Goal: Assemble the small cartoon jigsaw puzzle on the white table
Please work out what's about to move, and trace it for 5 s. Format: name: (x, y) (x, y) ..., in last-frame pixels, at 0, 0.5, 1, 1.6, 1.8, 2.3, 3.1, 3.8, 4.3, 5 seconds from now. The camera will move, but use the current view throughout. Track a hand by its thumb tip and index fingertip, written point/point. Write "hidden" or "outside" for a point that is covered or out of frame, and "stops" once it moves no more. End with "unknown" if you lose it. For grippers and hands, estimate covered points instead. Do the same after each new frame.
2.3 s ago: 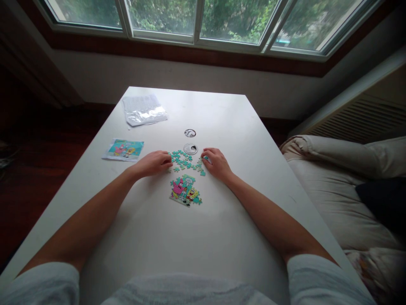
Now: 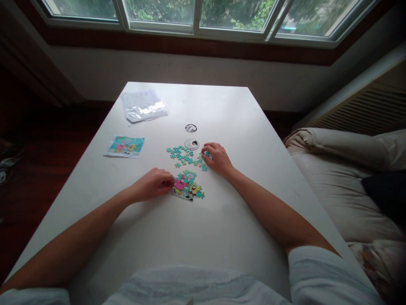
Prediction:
partly assembled cartoon puzzle: (187, 186) (187, 186) (188, 186) (190, 182) (189, 182) (189, 182) (188, 181) (185, 182) (183, 181) (177, 178)
teal and yellow puzzle piece: hidden hidden hidden hidden hidden hidden (202, 154) (203, 153) (197, 158) (187, 180)
left hand: (172, 187)/(172, 189) (168, 195)/(173, 196) (170, 202)/(177, 197) (175, 206)/(180, 193) (174, 206)/(180, 192) (173, 206)/(179, 196) (172, 207)/(178, 199) (175, 211)/(183, 200) (173, 207)/(182, 199) (173, 204)/(181, 194)
right hand: (204, 156)/(201, 153) (204, 155)/(201, 153) (203, 156)/(201, 153) (204, 155)/(202, 153) (205, 154)/(202, 152) (214, 147)/(210, 146) (204, 155)/(202, 152) (204, 153)/(204, 152) (198, 157)/(200, 155) (189, 182)/(188, 184)

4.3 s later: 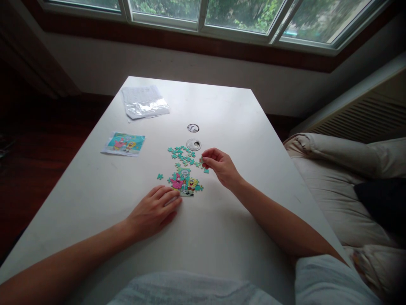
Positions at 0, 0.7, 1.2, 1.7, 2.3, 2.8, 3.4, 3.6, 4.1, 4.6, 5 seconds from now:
teal and yellow puzzle piece: (201, 160) (189, 182) stops
left hand: (174, 210)/(183, 202) (174, 208)/(182, 196) stops
right hand: (202, 158)/(204, 157) (192, 185)/(190, 186) (191, 187)/(189, 189) (189, 188)/(189, 189) (187, 189)/(190, 184) (189, 186)/(190, 184) (190, 186)/(190, 183) (190, 189)/(191, 185) (188, 191)/(192, 185) (187, 186)/(191, 184) (198, 168)/(200, 169)

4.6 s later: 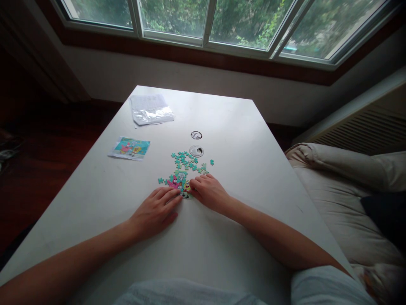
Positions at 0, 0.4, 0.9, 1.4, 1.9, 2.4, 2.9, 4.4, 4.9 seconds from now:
partly assembled cartoon puzzle: (181, 186) (181, 186) (183, 189) (183, 194) (184, 195) (183, 196) (183, 196) (185, 184) (182, 189)
teal puzzle piece: (160, 180) (160, 180) (160, 180) (160, 180) (160, 180) (164, 180) (167, 169) stops
teal and yellow puzzle piece: (191, 185) (191, 185) (192, 189) (193, 193) (195, 194) (194, 193) (194, 193) hidden hidden
teal puzzle piece: hidden hidden hidden hidden hidden hidden (182, 154) (180, 150) (187, 161)
left hand: (175, 212)/(183, 199) (175, 212)/(182, 199) (176, 215)/(184, 204) (176, 213)/(184, 201) (177, 208)/(185, 201) (163, 184)/(166, 183) (167, 189)/(172, 180) (179, 190)/(185, 185) (178, 193)/(184, 188)
right hand: (189, 191)/(193, 190) (201, 174)/(202, 175) (201, 173)/(202, 174) (207, 163)/(206, 165) (208, 164)/(205, 163) (207, 164)/(205, 164) (205, 164)/(204, 164) (180, 152)/(180, 151) (187, 161)/(185, 160)

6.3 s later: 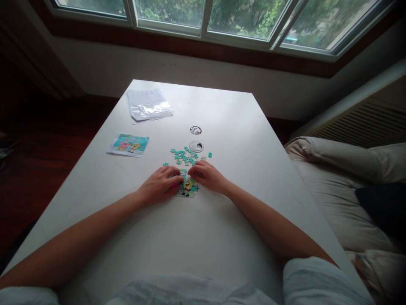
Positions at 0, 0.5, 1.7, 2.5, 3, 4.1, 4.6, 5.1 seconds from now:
teal puzzle piece: (188, 174) (190, 173) (189, 174) (192, 178) stops
right hand: (192, 176)/(189, 176) (194, 176)/(191, 175) (191, 175)/(189, 176) (195, 179)/(193, 182) (194, 180)/(193, 179) (193, 181)/(197, 179) (193, 157)/(190, 158) (186, 149)/(185, 147)

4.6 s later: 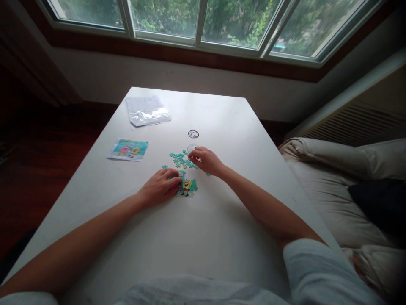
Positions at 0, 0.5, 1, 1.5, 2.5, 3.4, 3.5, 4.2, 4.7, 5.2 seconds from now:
cartoon reference picture: (128, 150) (128, 150) (128, 150) (128, 150) (128, 150) (128, 150) (128, 150) (128, 150) (131, 150) (140, 153)
teal puzzle piece: (185, 152) (185, 151) (185, 157) (190, 174) (190, 176) (190, 177) (190, 176) (192, 178) (194, 182) (194, 182)
left hand: (177, 187)/(184, 183) (177, 188)/(184, 183) (177, 186)/(184, 181) (177, 185)/(183, 181) (177, 186)/(184, 181) (178, 186)/(184, 181) (178, 186)/(184, 181) (179, 188)/(185, 184) (155, 161)/(157, 159) (162, 169)/(163, 162)
right hand: (192, 160)/(189, 161) (185, 153)/(184, 151) (188, 159)/(185, 157) (192, 175)/(192, 174) (190, 175)/(192, 175) (189, 177)/(192, 174) (189, 175)/(192, 174) (198, 161)/(201, 166) (214, 173)/(218, 170) (210, 168)/(214, 168)

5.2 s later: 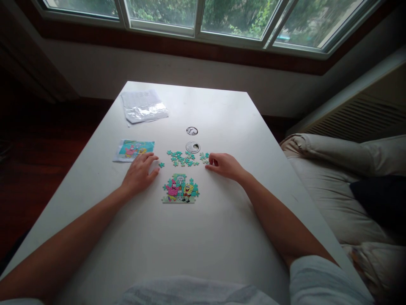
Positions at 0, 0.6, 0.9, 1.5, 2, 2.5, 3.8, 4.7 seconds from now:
partly assembled cartoon puzzle: (180, 189) (180, 189) (180, 189) (180, 189) (180, 189) (182, 188) (190, 189) hidden
cartoon reference picture: (135, 151) (145, 154) (145, 154) (146, 161) (145, 165) stops
teal puzzle piece: (162, 164) (164, 162) (164, 161) (167, 164) (170, 164) stops
teal puzzle piece: (207, 164) (203, 161) (198, 163) hidden hidden hidden hidden hidden
left hand: (158, 168)/(159, 160) (163, 173)/(165, 165) (161, 170)/(163, 161) (163, 174)/(165, 166) (164, 174)/(166, 166) (181, 201)/(186, 196) (188, 224)/(197, 202) unknown
right hand: (208, 166)/(212, 166) (203, 162)/(203, 160) (200, 165)/(198, 164) (199, 166)/(195, 164) (197, 168)/(197, 167) (187, 167)/(185, 165) (176, 166)/(174, 164) (182, 161)/(177, 160)

